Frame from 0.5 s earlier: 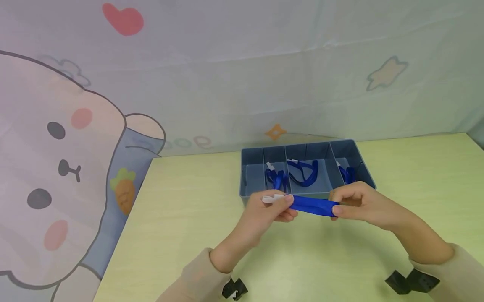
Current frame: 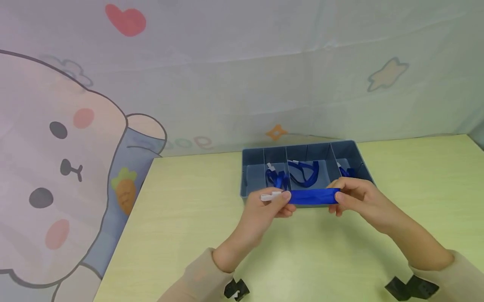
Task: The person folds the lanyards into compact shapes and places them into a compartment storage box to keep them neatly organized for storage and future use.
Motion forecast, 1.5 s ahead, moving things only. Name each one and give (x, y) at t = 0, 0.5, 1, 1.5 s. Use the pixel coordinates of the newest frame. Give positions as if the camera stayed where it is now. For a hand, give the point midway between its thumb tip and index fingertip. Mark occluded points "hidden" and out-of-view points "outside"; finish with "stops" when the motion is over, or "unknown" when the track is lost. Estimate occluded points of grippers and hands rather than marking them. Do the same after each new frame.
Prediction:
right hand: (326, 197) (320, 192) (318, 179) unknown

